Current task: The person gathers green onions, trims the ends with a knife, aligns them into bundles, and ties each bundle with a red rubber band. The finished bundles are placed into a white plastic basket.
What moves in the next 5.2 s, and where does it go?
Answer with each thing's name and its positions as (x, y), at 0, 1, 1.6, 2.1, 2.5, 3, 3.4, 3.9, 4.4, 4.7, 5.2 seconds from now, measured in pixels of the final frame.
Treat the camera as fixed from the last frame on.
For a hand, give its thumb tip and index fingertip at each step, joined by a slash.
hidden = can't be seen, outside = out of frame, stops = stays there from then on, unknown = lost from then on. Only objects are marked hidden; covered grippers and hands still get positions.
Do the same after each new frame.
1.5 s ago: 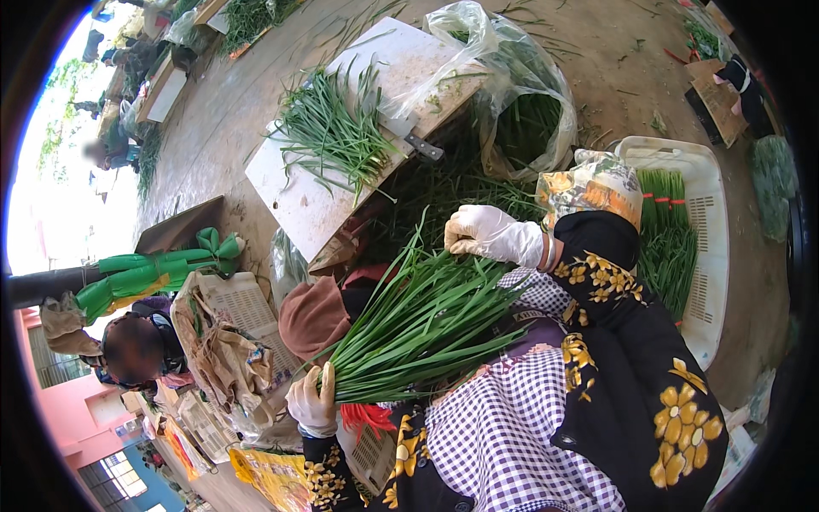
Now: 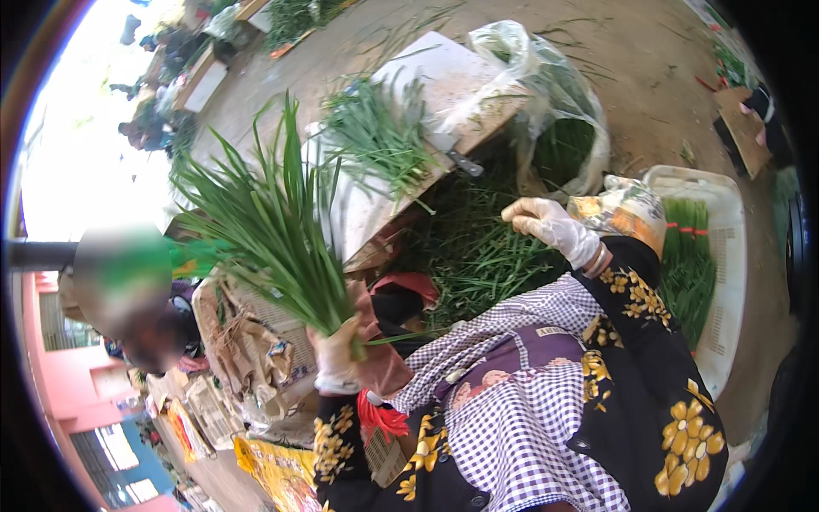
trimmed bunch of green onions: (284, 243) (361, 249) (371, 245) (400, 229) (418, 219) (359, 223) (393, 167) (351, 223) (404, 160) (356, 185) (418, 149)
left hand: (353, 320)/(346, 310) (396, 274)/(395, 256) (420, 268)/(423, 264) (458, 320)/(472, 306) (450, 353)/(470, 350) (354, 346)/(326, 340) (354, 347)/(349, 348) (348, 341)/(351, 338) (356, 328)/(357, 329) (386, 300)/(381, 301) (401, 355)/(396, 355)
right hand: (517, 223)/(508, 220) (476, 295)/(473, 282) (468, 294)/(467, 279) (415, 269)/(399, 263) (411, 234)/(399, 224) (361, 245)/(354, 236) (383, 209)/(377, 188) (342, 237)/(339, 229) (378, 204)/(382, 189) (330, 243)/(327, 216) (397, 167)/(388, 144)

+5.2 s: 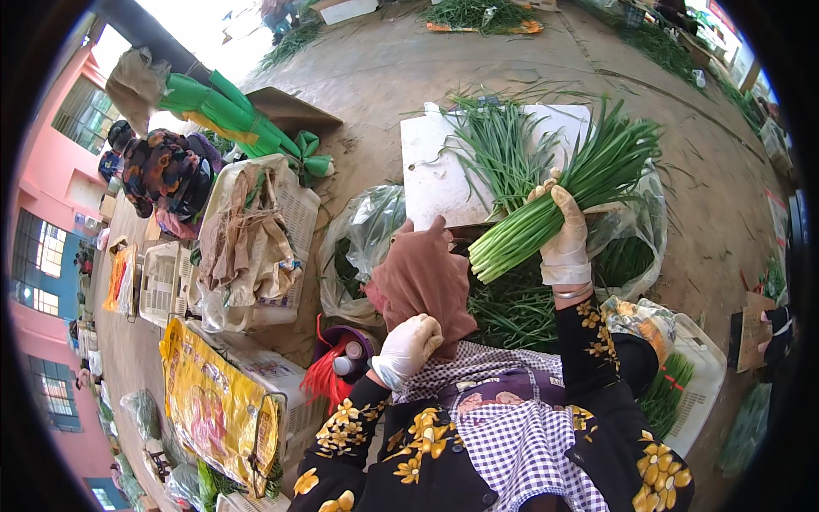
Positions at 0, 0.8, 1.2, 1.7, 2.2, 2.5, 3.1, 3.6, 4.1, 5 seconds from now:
trimmed bunch of green onions: (576, 192) (579, 217) (586, 219) (588, 222) (589, 220) (605, 214) (599, 191) (605, 217) (605, 221) (600, 225)
left hand: (437, 333)/(433, 332) (482, 292)/(479, 283) (480, 278)/(480, 271) (500, 282)/(499, 265) (504, 285)/(501, 275) (492, 284)/(496, 280) (516, 344)/(516, 331) (358, 375)/(357, 378) (342, 402)/(339, 406) (338, 406)/(336, 407)
right hand: (556, 192)/(556, 173) (567, 205)/(566, 205) (573, 209)/(575, 204) (574, 216)/(576, 206) (572, 219)/(574, 208) (589, 213)/(591, 203) (587, 232)/(586, 220) (588, 237)/(593, 216) (588, 238)/(592, 219) (586, 242)/(588, 225)

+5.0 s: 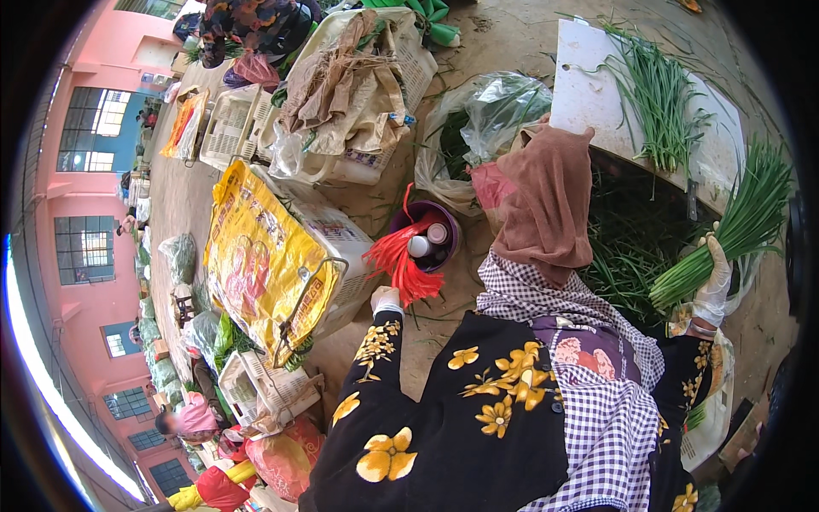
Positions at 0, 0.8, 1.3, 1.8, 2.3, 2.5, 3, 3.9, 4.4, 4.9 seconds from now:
trimmed bunch of green onions: (729, 234) (729, 236) (729, 234) (720, 220) (723, 191) (738, 203) (730, 187) (604, 153) (585, 152) (673, 157)
red tie strip: hidden hidden hidden (371, 220) (683, 171) (700, 201) (697, 234) (571, 107) (539, 91) (618, 112)
left hand: (396, 290)/(394, 290) (401, 276)/(394, 282) (380, 273)/(376, 276) (322, 240)/(322, 246) (538, 207)/(548, 219) (559, 221)/(565, 229) (578, 242)/(575, 259) (546, 165)/(555, 170) (548, 162)/(553, 166) (585, 174)/(591, 184)
right hand: (712, 241)/(719, 225) (709, 241)/(715, 226) (709, 240)/(715, 225) (699, 237)/(700, 219) (699, 225)/(695, 188) (717, 217)/(714, 187) (699, 207)/(706, 194) (606, 181)/(604, 171) (599, 188)/(598, 180) (653, 181)/(656, 181)

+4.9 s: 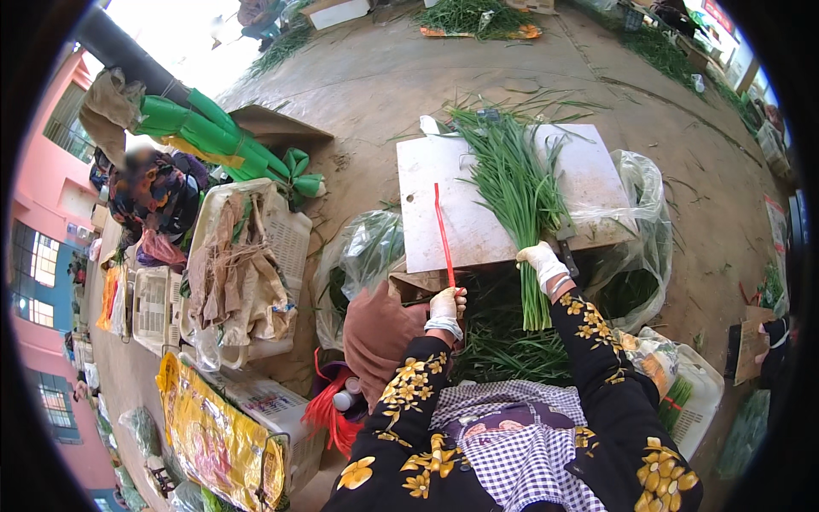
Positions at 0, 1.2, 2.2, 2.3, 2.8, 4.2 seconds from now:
trimmed bunch of green onions: (525, 224) (432, 224) stops
loose bunch of green onions: (493, 160) (493, 160) (523, 156) (542, 156) (578, 199) (597, 201)
red tie strip: (444, 237) (452, 205) (451, 197) stops
left hand: (452, 284)/(460, 290) (447, 267)/(463, 272) (476, 239)/(460, 204) (475, 238)/(459, 205) (561, 239)/(555, 236) (597, 276)/(592, 260)
right hand: (514, 257)/(517, 254) (488, 215)/(495, 174) (551, 203)/(561, 185) (555, 201)/(562, 189) (602, 241)/(595, 242) (594, 249)/(596, 212)

